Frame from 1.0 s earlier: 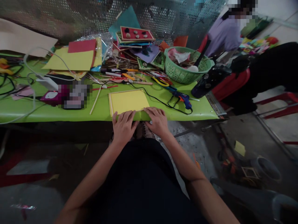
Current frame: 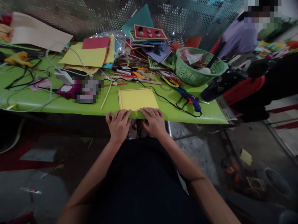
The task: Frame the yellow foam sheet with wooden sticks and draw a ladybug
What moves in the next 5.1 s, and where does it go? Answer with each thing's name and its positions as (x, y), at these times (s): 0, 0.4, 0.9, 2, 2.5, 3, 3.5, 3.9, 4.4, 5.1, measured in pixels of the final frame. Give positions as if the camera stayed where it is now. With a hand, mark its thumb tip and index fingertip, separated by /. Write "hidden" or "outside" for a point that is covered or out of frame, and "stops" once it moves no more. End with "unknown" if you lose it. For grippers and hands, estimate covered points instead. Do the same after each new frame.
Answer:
yellow foam sheet with stick border: (138, 100) (137, 99) (138, 99) (137, 99) (136, 99) (140, 99) (142, 101) (145, 101) (147, 98) (145, 98)
left hand: (129, 118)/(131, 111) (131, 118)/(134, 108) (136, 117)/(143, 109) (125, 118)/(127, 111) (127, 117)/(123, 107) (127, 112)/(124, 103) (126, 100)/(126, 94) (127, 94)/(132, 90) (134, 88)/(138, 86) (133, 87)/(134, 90)
right hand: (143, 120)/(140, 109) (148, 120)/(147, 106) (155, 119)/(153, 107) (135, 121)/(130, 111) (150, 112)/(151, 100) (150, 116)/(152, 106) (142, 125)/(141, 114) (139, 123)/(138, 113) (137, 118)/(136, 108) (143, 83)/(138, 81)

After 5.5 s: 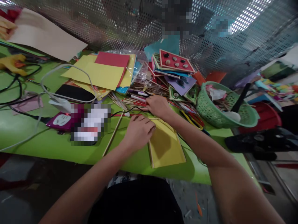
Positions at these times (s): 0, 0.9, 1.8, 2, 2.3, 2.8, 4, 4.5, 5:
thin wooden stick: hidden (167, 111) (171, 104) (172, 104) (177, 111) (183, 107) (190, 121) (194, 128) (226, 144)
left hand: (154, 127)/(153, 129) (154, 118)/(151, 121) (154, 119)/(155, 126) (155, 118)/(154, 126) (147, 135)/(145, 144) (122, 167)/(133, 141) (175, 116)/(173, 117) (188, 136)/(182, 139) (162, 143)/(163, 143)
right hand: (148, 104)/(147, 104) (173, 105)/(170, 101) (152, 114)/(144, 115) (174, 99)/(163, 100) (216, 77)/(201, 90) (220, 80)/(206, 88) (222, 108)/(209, 108) (193, 133)/(189, 131) (210, 152)/(210, 146)

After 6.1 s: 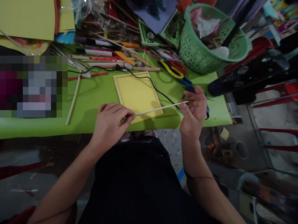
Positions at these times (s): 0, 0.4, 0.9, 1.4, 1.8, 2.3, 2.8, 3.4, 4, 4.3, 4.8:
thin wooden stick: (156, 110) (151, 116) (148, 117) (147, 118) (154, 113) (155, 114) (155, 114) (154, 114) (154, 93) (151, 82) (124, 49)
left hand: (134, 115)/(133, 119) (134, 115)/(135, 115) (124, 114)/(128, 113) (129, 121)/(130, 119) (129, 119)/(129, 121) (129, 118)/(129, 121) (127, 118)/(128, 120) (127, 117)/(129, 117) (160, 92)/(159, 97) (157, 83)/(155, 89) (121, 43)/(124, 51)
right hand: (179, 104)/(191, 88) (161, 113)/(157, 113) (157, 115)/(152, 115) (158, 114)/(151, 115) (163, 110)/(159, 109) (165, 109)/(162, 110) (164, 110)/(163, 113) (166, 111)/(165, 114) (169, 89)/(165, 95) (163, 79)/(162, 86) (148, 46)/(144, 47)

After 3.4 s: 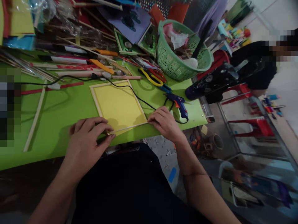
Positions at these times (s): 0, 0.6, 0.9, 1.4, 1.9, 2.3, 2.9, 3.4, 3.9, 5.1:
thin wooden stick: (138, 125) (135, 105) (131, 95) (98, 61) (88, 60) (80, 49) (81, 48) (73, 42) (98, 64) (118, 95)
left hand: (109, 131)/(111, 131) (141, 105)/(140, 109) (137, 95)/(135, 101) (92, 58)/(96, 66) (91, 59)/(97, 68) (81, 50)/(86, 55) (81, 51)/(84, 51) (72, 46)/(77, 49) (99, 65)/(102, 73) (122, 94)/(121, 99)
right hand: (149, 121)/(148, 123) (148, 102)/(146, 107) (141, 93)/(142, 98) (125, 59)/(121, 59) (123, 56)/(117, 52) (155, 80)/(156, 82) (171, 61)/(167, 62) (174, 74)/(170, 75) (136, 45)/(132, 45) (103, 48)/(101, 45)

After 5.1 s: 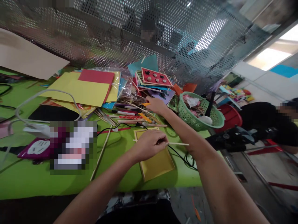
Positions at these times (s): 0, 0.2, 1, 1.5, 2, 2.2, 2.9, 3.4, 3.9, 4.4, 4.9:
thin wooden stick: (163, 143) (159, 136) (153, 121) (151, 120) (154, 121) (154, 122) (153, 122) (147, 124) (132, 112) (139, 121) (157, 137)
orange-handled cutting pliers: (142, 108) (147, 102) (164, 114) (175, 119) (163, 125) (162, 125) (161, 125) (160, 123) (154, 108) (143, 112) (145, 111)
left hand: (166, 143)/(165, 147) (164, 135)/(161, 139) (156, 121)/(153, 125) (158, 119)/(154, 122) (159, 122)/(154, 125) (156, 121)/(155, 125) (154, 121)/(154, 125) (152, 123)/(152, 124) (135, 105)/(132, 113) (139, 108)/(134, 110) (154, 134)/(151, 135)
right hand: (147, 106)/(146, 104) (154, 101)/(151, 98) (164, 125)/(154, 113) (170, 130)/(165, 117) (159, 134)/(155, 122) (158, 134)/(154, 121) (157, 132)/(155, 126) (158, 130)/(158, 128) (148, 115)/(152, 104) (148, 110)/(144, 107) (163, 144)/(161, 143)

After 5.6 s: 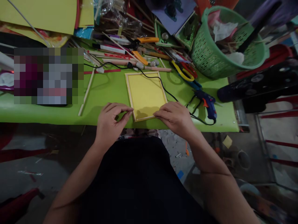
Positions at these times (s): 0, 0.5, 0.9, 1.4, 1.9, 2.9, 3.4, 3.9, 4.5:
thin wooden stick: (145, 118) (147, 117) (153, 116) (153, 116) (155, 86) (107, 22) (125, 30) (132, 31) (135, 37)
orange-handled cutting pliers: (138, 48) (138, 48) (138, 48) (138, 48) (138, 48) (139, 35) outside (159, 13) (154, 36)
left hand: (131, 112)/(134, 112) (137, 118)/(138, 118) (137, 117)/(137, 118) (137, 117)/(137, 118) (157, 78)/(159, 83) (115, 21)/(120, 29) (138, 23)/(137, 43) (142, 26)/(140, 44) (137, 33)/(141, 38)
right hand: (158, 114)/(153, 117) (158, 115)/(153, 117) (177, 110)/(173, 109) (168, 113)/(166, 113) (170, 100)/(170, 102) (146, 30)/(143, 30) (146, 10)/(142, 27) (150, 25)/(139, 20) (142, 50)/(141, 43)

